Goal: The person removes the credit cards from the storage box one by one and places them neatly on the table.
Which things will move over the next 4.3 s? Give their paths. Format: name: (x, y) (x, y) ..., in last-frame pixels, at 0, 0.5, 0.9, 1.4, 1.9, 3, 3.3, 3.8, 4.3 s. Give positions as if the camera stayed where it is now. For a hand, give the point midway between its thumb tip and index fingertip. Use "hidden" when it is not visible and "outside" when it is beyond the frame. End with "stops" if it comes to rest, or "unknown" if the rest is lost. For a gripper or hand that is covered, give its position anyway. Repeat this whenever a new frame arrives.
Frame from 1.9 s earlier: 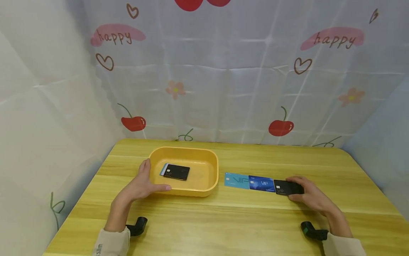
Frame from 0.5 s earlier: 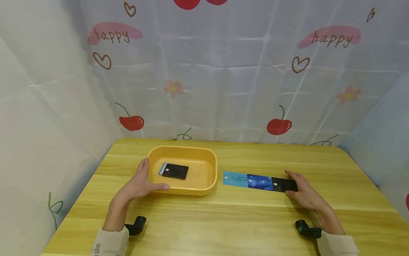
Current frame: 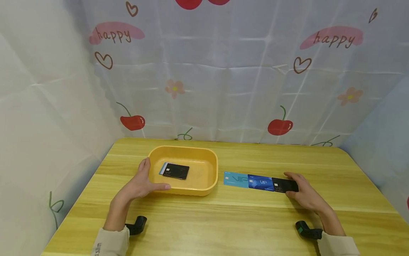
right hand: (286, 183) (284, 177) (266, 173) (230, 172) (202, 163) (167, 163) (168, 166) (171, 170) (172, 173)

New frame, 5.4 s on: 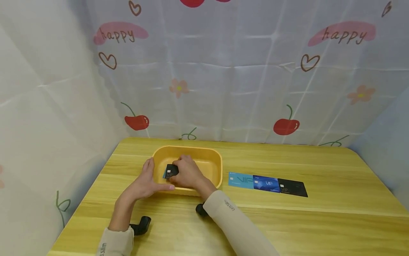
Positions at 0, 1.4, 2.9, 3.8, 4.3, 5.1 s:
black VIP card: (174, 171) (209, 192) (239, 197) stops
right hand: (173, 172) (202, 192) (233, 196) (238, 195) stops

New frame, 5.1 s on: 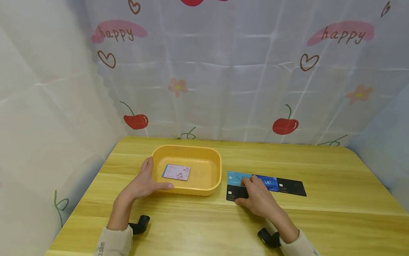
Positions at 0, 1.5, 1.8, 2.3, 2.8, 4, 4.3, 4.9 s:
right hand: (239, 194) (223, 184) (207, 184) (186, 177) (172, 164) (173, 173) (176, 176) (178, 177)

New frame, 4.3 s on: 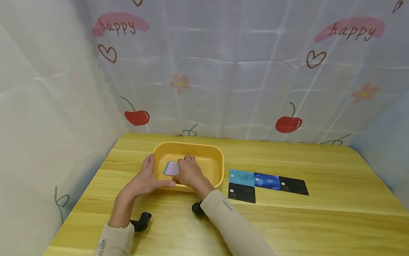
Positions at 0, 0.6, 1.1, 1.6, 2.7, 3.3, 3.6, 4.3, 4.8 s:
pale pink floral card: (173, 169) (174, 169) (173, 167) (173, 165) (177, 167) (195, 172) (200, 174) (222, 177) (245, 182)
right hand: (178, 173) (180, 175) (179, 171) (177, 167) (180, 168) (197, 174) (202, 176) (222, 179) (245, 184)

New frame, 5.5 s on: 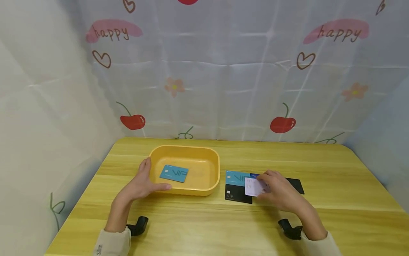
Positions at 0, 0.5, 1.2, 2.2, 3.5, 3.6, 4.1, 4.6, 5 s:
pale pink floral card: (257, 187) (262, 195) (263, 198) (261, 198) stops
right hand: (258, 189) (263, 197) (265, 200) (266, 199) (260, 185) (258, 183) (239, 184) (223, 182) (207, 179)

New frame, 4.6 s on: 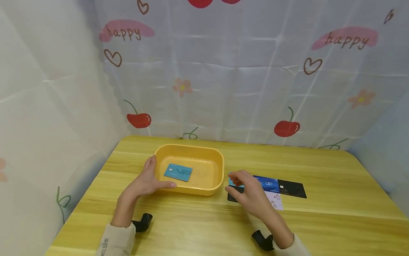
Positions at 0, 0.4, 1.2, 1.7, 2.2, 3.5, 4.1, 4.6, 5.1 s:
right hand: (227, 182) (212, 179) (186, 168) (178, 165) (177, 169) (180, 174) (180, 173) (179, 167) (178, 167)

